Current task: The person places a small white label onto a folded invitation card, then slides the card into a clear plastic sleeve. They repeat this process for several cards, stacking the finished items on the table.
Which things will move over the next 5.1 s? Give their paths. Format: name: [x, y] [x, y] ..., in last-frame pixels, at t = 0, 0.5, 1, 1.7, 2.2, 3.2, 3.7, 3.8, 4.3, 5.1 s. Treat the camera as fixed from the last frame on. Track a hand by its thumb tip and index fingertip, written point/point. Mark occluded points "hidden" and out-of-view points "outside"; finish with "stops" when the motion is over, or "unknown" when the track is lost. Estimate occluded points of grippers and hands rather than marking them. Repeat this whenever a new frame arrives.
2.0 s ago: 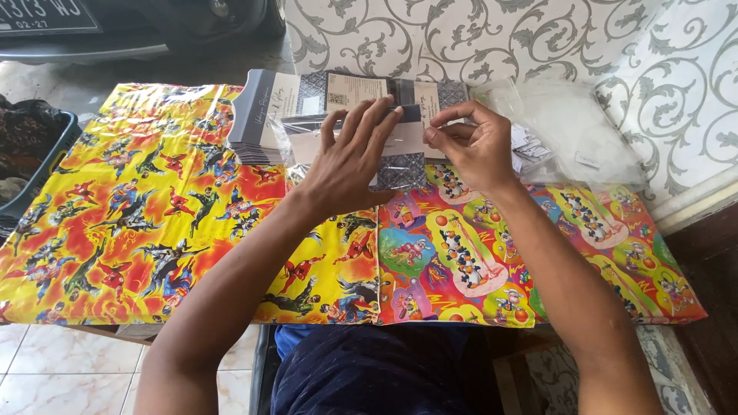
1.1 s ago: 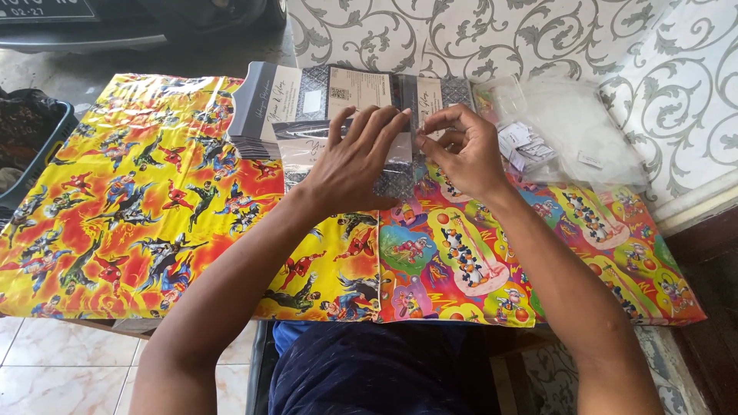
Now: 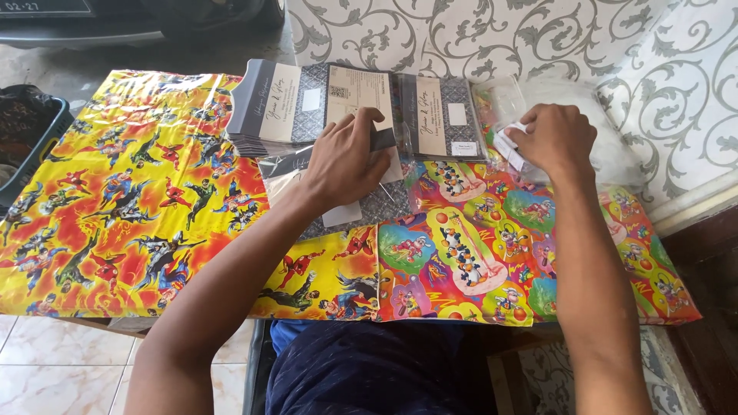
invitation card in clear plastic sleeve: [337, 184] [336, 187] [337, 187] [348, 188] [356, 189] [399, 206] [421, 231] stops
small white label: hidden [513, 131] [518, 106] [414, 147] [396, 178] [417, 190] [430, 230] [432, 229] [427, 226] [426, 227]
left hand: [389, 151]/[380, 120] [387, 151]/[372, 152] [381, 139]/[372, 146] [382, 134]/[376, 141] [382, 132]/[378, 141] [384, 137]/[382, 124] [376, 173]/[375, 167] [371, 173]/[372, 170] [362, 178]/[369, 176] [364, 183]/[381, 175]
right hand: [516, 132]/[524, 126] [521, 130]/[527, 123] [523, 97]/[523, 89] [422, 141]/[423, 137] [411, 146]/[414, 150] [429, 147]/[425, 121] [423, 170]/[414, 155] [420, 173]/[413, 161] [416, 176]/[411, 174] [427, 178]/[414, 183]

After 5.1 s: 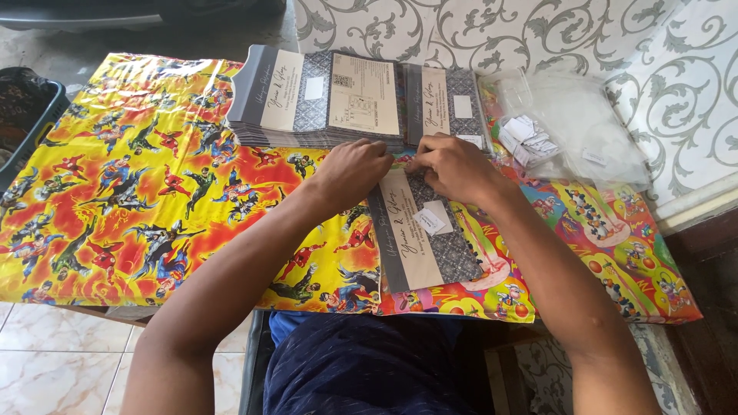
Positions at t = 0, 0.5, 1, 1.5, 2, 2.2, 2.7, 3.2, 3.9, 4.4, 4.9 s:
invitation card in clear plastic sleeve: [423, 226] [422, 229] [423, 231] [424, 231] [438, 221] [437, 220] [442, 220] [443, 221] [443, 221] [437, 221] [445, 216]
small white label: [429, 220] [428, 224] [430, 224] [430, 224] [443, 210] [442, 209] [444, 209] stops
left hand: [367, 175]/[384, 166] [371, 185]/[384, 172] [361, 180]/[374, 166] [365, 196]/[374, 180] [346, 193]/[370, 204] [344, 191]/[371, 206] [348, 198]/[375, 213] [351, 205]/[376, 213] [359, 203]/[375, 210] [375, 187]/[380, 184] [377, 208]/[379, 193]
right hand: [431, 171]/[418, 175] [434, 176]/[418, 180] [436, 178]/[416, 181] [443, 186]/[418, 186] [439, 187]/[415, 180] [439, 183]/[415, 183] [382, 183]/[405, 179] [401, 172]/[421, 176] [429, 163]/[437, 165] [416, 165]/[421, 167] [405, 174]/[415, 171]

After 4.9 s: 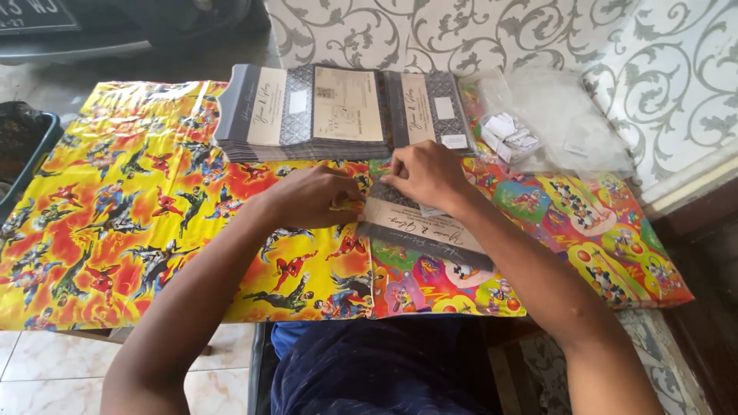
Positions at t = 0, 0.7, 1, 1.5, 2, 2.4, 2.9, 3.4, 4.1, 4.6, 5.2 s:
left hand: [361, 216]/[364, 201] [367, 204]/[360, 194] [369, 214]/[362, 192] [364, 216]/[366, 197] [363, 218]/[367, 196] [366, 219]/[371, 198] [366, 217]/[375, 200] [363, 216]/[372, 206] [349, 222]/[361, 208] [355, 235]/[365, 226] [357, 238]/[365, 229]
right hand: [388, 181]/[398, 178] [406, 167]/[416, 171] [403, 169]/[411, 173] [361, 207]/[379, 198] [359, 211]/[379, 202] [376, 186]/[402, 185] [414, 162]/[428, 166] [411, 166]/[423, 168] [392, 179]/[403, 181] [396, 177]/[406, 180] [368, 197]/[391, 197]

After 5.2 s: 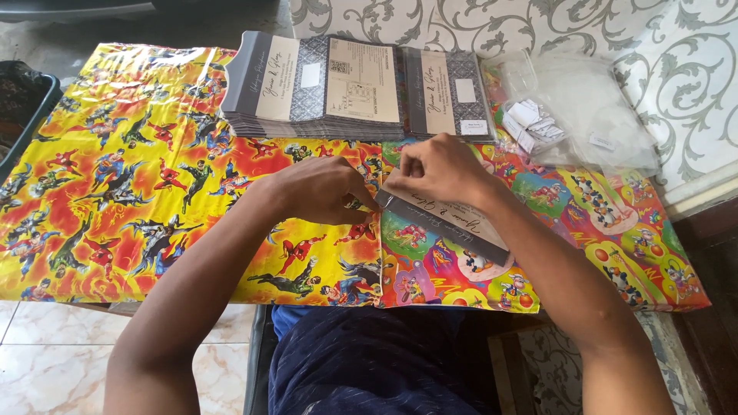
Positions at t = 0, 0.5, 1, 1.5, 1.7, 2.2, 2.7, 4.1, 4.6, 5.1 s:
invitation card in clear plastic sleeve: [447, 207] [447, 208] [448, 204] [446, 204] [446, 205] [445, 208] [445, 207] [414, 90] [419, 126] [429, 111]
small white label: hidden hidden [457, 191] [456, 192] [456, 193] hidden hidden [372, 148] [360, 143] [361, 124]
left hand: [371, 222]/[379, 213] [371, 223]/[380, 215] [369, 220]/[380, 217] [369, 220]/[380, 216] [369, 221]/[380, 217] [369, 220]/[380, 218] [369, 221]/[381, 219] [350, 118]/[354, 106] [351, 125]/[353, 107] [354, 131]/[354, 114]
right hand: [384, 179]/[408, 180] [376, 190]/[404, 186] [425, 143]/[441, 146] [419, 149]/[435, 152] [408, 159]/[428, 162] [375, 198]/[402, 192] [379, 190]/[411, 184] [470, 98]/[485, 75] [449, 142]/[439, 119] [455, 143]/[447, 121]

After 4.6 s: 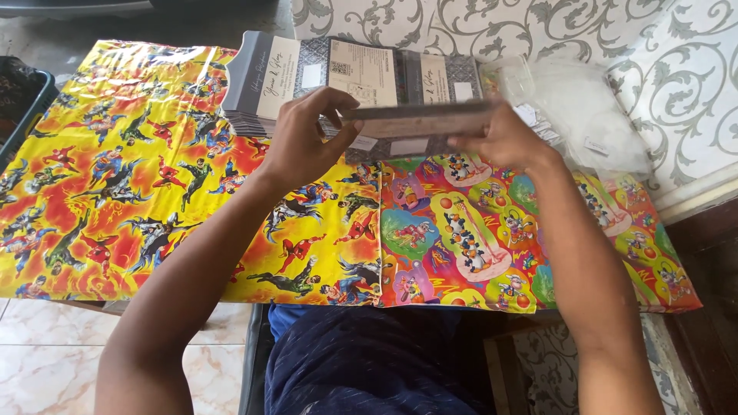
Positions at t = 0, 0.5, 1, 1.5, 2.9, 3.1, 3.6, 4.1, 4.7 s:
invitation card in clear plastic sleeve: [421, 127] [431, 112] [431, 98] [409, 107] [423, 60] [421, 65] [435, 74] [435, 59] [403, 96]
small white label: [362, 143] [363, 124] [365, 116] [365, 152] [389, 130] [387, 134] [382, 130] [414, 128] [416, 150]
left hand: [354, 124]/[356, 107] [357, 130]/[357, 113] [354, 139]/[356, 115] [353, 129]/[353, 103] [379, 134]/[376, 148] [377, 133]/[372, 150] [379, 133]/[376, 149] [365, 123]/[340, 95] [378, 139]/[355, 101]
right hand: [449, 143]/[440, 120] [455, 144]/[447, 122] [454, 137]/[448, 113] [453, 123]/[452, 95] [415, 115]/[429, 125] [406, 136]/[424, 137] [411, 139]/[419, 141] [435, 106]/[439, 115] [421, 127]/[421, 128]

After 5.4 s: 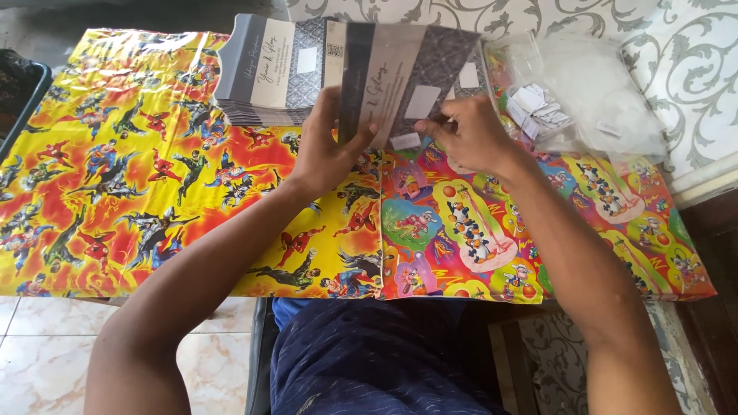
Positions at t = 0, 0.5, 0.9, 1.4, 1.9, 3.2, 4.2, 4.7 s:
invitation card in clear plastic sleeve: [404, 84] [404, 84] [410, 81] [399, 101] [410, 85] [407, 47] [408, 37] [449, 29]
small white label: [405, 141] [412, 140] [407, 132] [412, 132] [417, 143] [416, 122] [430, 112] [474, 83]
left hand: [376, 128]/[360, 97] [375, 128]/[359, 98] [375, 128]/[361, 98] [368, 127]/[364, 107] [373, 128]/[358, 105] [357, 106]/[342, 100] [356, 107]/[352, 93] [348, 98]/[339, 83]
right hand: [421, 123]/[433, 134] [422, 120]/[440, 137] [428, 124]/[437, 139] [421, 118]/[428, 127] [429, 127]/[425, 115] [429, 106]/[429, 97] [444, 95]/[460, 54] [488, 73]/[503, 21]

